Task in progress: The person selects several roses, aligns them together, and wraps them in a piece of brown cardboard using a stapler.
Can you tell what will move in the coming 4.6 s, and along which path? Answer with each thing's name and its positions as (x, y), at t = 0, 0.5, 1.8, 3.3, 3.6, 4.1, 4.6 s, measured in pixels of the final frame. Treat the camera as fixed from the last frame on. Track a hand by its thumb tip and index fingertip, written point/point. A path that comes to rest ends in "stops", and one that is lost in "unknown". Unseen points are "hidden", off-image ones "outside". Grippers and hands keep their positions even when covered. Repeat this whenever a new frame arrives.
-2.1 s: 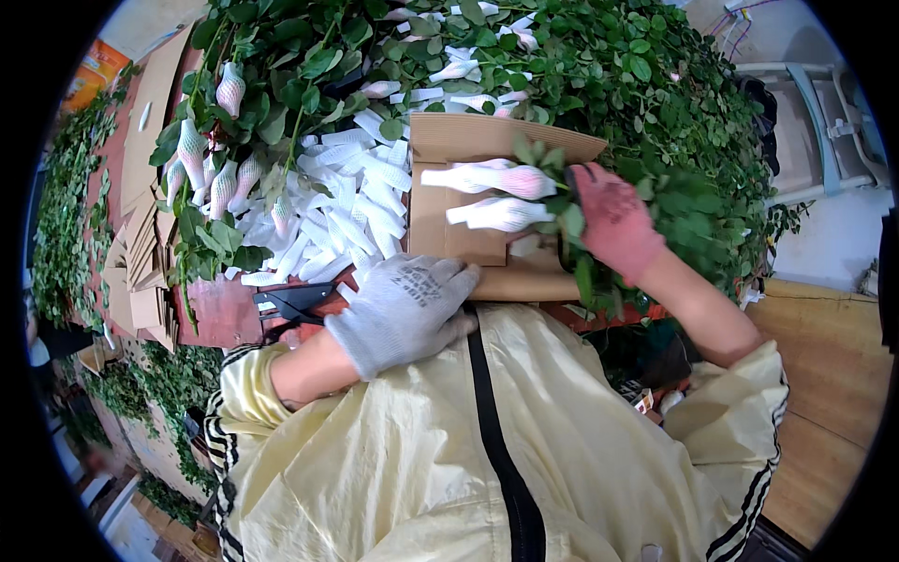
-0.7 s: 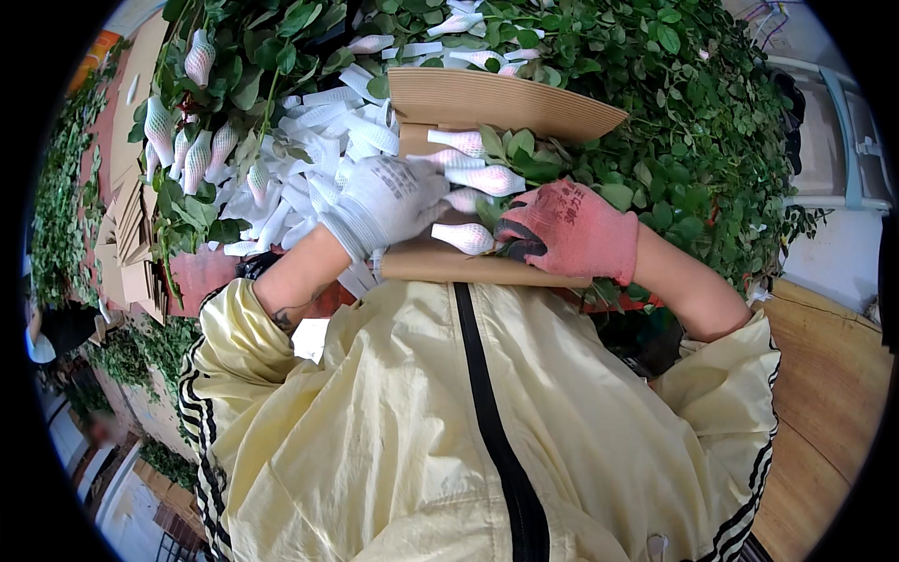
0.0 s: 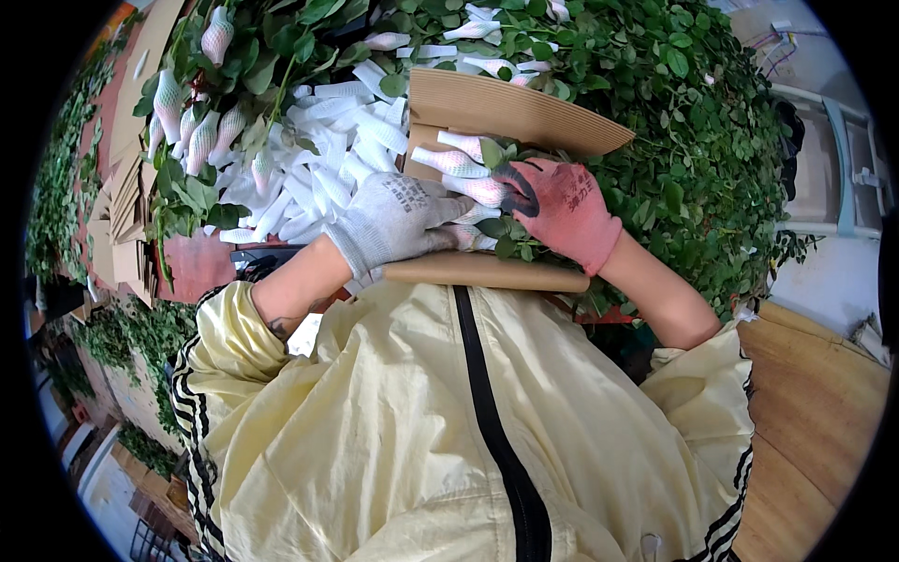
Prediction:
bunch of pink roses: (534, 200) (532, 198) (528, 207) (524, 183) (517, 186) stops
white mesh bud sleeve: (471, 239) (471, 239) hidden (453, 233) (451, 237) (444, 235) hidden
left hand: (451, 239)/(463, 206) (451, 236)/(466, 204) (464, 242)/(487, 200) (445, 207)/(456, 190) (415, 186)/(412, 180) (405, 237)/(400, 230) (441, 281)/(449, 248)
right hand: (516, 207)/(513, 178) (521, 213)/(516, 185) (526, 184)/(510, 164) (498, 250)/(485, 222) (497, 252)/(484, 224) (494, 254)/(479, 225) (510, 241)/(512, 220)

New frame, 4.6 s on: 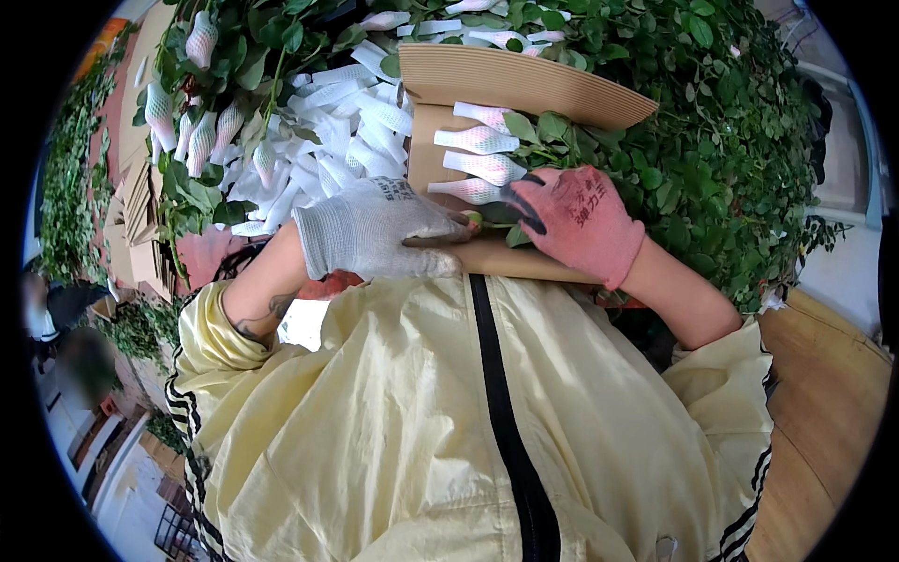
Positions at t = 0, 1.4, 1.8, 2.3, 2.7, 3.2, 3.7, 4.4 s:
bunch of pink roses: (534, 166) (536, 175) (524, 169) (525, 166) (518, 185) (526, 173) (526, 182) (510, 199)
white mesh bud sleeve: (468, 190) (411, 172) hidden hidden hidden hidden hidden hidden
white mesh bud sleeve: (486, 167) (486, 167) (486, 167) (477, 170) (460, 174) hidden hidden hidden
left hand: (451, 266)/(462, 229) (371, 184)/(370, 166) (451, 225)/(469, 210) (451, 210)/(477, 196) (402, 176)/(410, 162) (469, 217)/(494, 182) (467, 218)/(486, 186) (435, 149)/(433, 137)
right hand: (527, 221)/(530, 198) (531, 214)/(514, 200) (535, 197)/(526, 171) (523, 196)/(502, 173) (525, 210)/(508, 176) (535, 216)/(521, 186) (544, 178)/(512, 141) (526, 164)/(495, 142)

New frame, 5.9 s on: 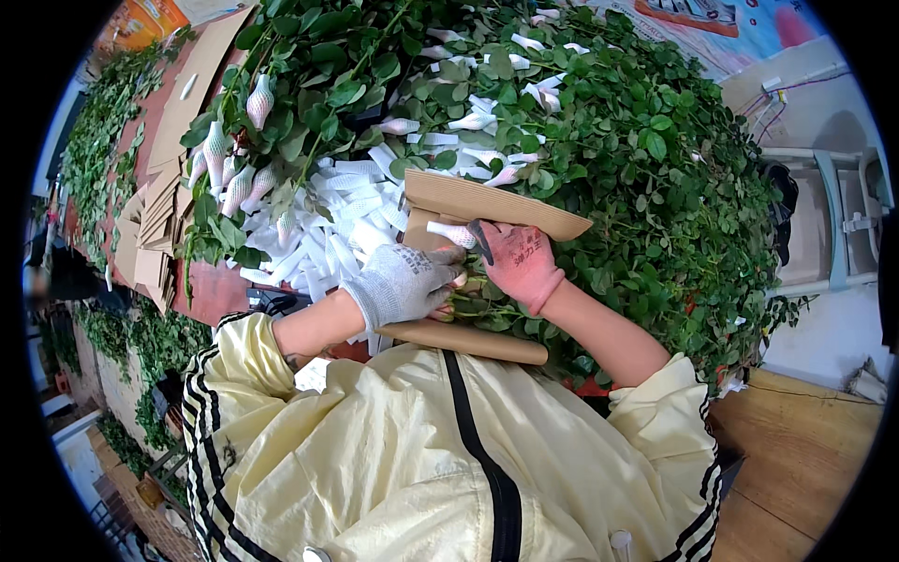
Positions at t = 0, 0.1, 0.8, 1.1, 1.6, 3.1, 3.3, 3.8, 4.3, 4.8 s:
bunch of pink roses: (492, 281) (492, 286) (491, 290) (487, 286) (489, 288) (514, 290) (515, 289) (514, 290) (513, 295) (500, 266)
left hand: (453, 287)/(453, 276) (457, 291)/(456, 280) (427, 231)/(424, 224) (369, 227)/(367, 203) (443, 251)/(441, 237) (446, 292)/(477, 253) (440, 293)/(472, 255) (438, 292)/(470, 253) (446, 294)/(474, 253) (440, 287)/(456, 271)
right hand: (489, 253)/(485, 227) (490, 252)/(484, 228) (502, 257)/(499, 241) (496, 247)/(491, 228) (490, 267)/(493, 251) (662, 306)/(661, 273) (618, 326)/(620, 295) (635, 316)/(640, 287) (642, 346)/(645, 331) (486, 328)/(489, 308)

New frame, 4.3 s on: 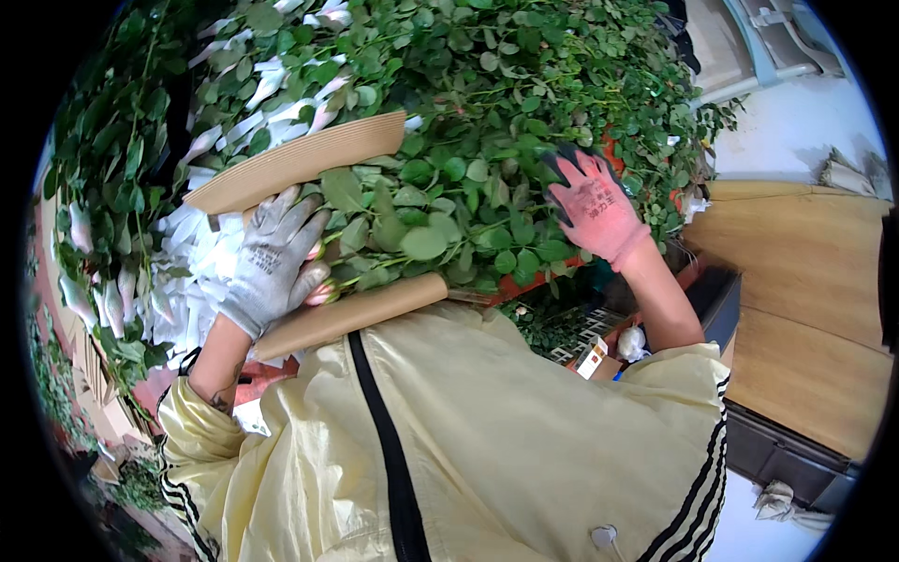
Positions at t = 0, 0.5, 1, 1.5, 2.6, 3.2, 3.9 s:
bunch of pink roses: (386, 232) (333, 220) (317, 228) (315, 230) (319, 247) (321, 244) (326, 238)
left hand: (319, 273)/(321, 215) (303, 272)/(309, 247) (311, 308)/(318, 299) (304, 312)/(316, 289) (304, 280)/(311, 248) (299, 275)/(305, 247) (302, 260)/(308, 224)
right hand: (566, 212)/(562, 193) (375, 284)/(369, 261) (365, 285)/(349, 267) (362, 259)/(342, 248) (346, 221)/(328, 194) (349, 220)/(329, 207) (335, 197)/(324, 179)

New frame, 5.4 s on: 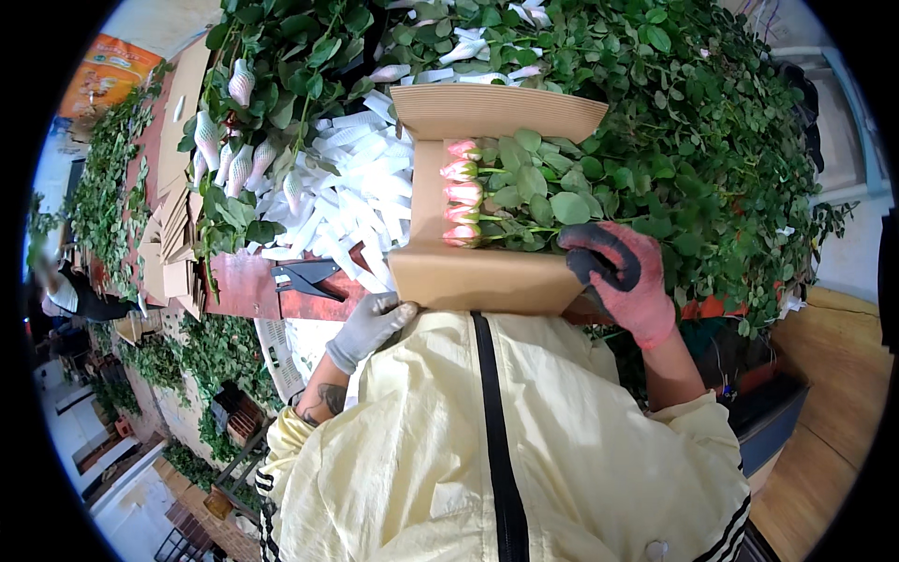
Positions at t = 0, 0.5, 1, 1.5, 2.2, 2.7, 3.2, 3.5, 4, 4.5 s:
folded corrugated cardboard wrap: (480, 211) (483, 226) (498, 188) (493, 185) (492, 191) (483, 188) (501, 188) (500, 185) (495, 190) (503, 188)
black stapler: (309, 277) (309, 277) (309, 277) (309, 277) (309, 277) (322, 270) (327, 142) (351, 125) (358, 118) hidden
left hand: (414, 308)/(422, 306) (373, 346)/(396, 343) (476, 279)/(482, 221) (479, 277)/(473, 231) (197, 276)/(193, 263) (323, 291)/(324, 250) (318, 160)/(290, 123) (337, 141)/(306, 107) (343, 121)/(316, 92) (329, 293)/(335, 267)
right hand: (583, 280)/(577, 238) (574, 341)/(553, 294) (492, 247)/(466, 217) (487, 205)/(473, 161) (492, 208)/(474, 161) (461, 224)/(459, 161) (490, 236)/(491, 176) (486, 239)/(486, 175) (480, 236)/(480, 172) (492, 227)/(489, 162)

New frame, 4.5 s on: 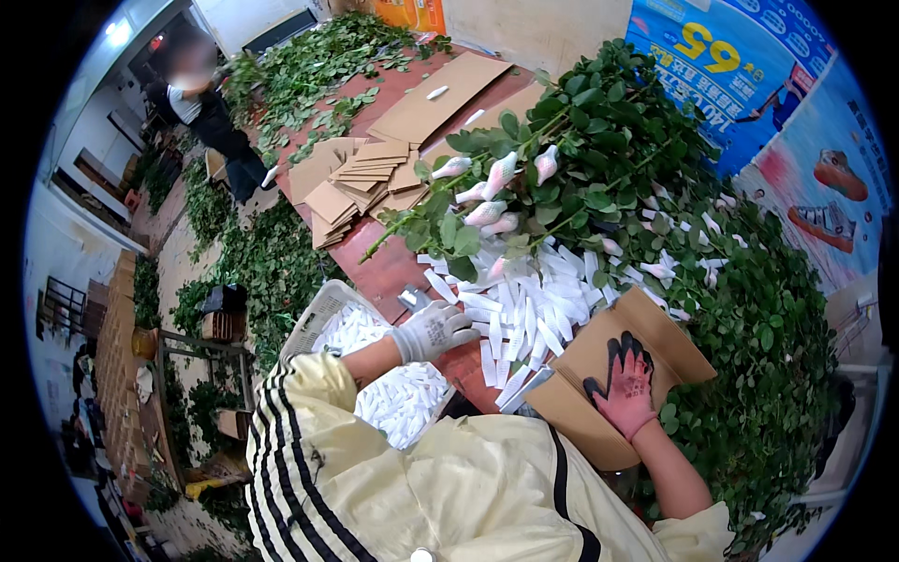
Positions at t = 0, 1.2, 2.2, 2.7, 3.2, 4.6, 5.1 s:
folded corrugated cardboard wrap: (618, 377) (612, 446) (608, 414) (613, 358) hidden hidden (630, 415)
flat brown cardboard sheet: (438, 96) (447, 87) (444, 5) hidden hidden hidden hidden
left hand: (453, 343)/(476, 333) (418, 128)/(414, 126) (380, 19)/(379, 18) unknown
right hand: (591, 395)/(620, 354) (595, 470)/(622, 432) (582, 428)/(612, 390) (577, 363)/(604, 331) (508, 549)/(529, 542) outside (505, 554)/(516, 542)

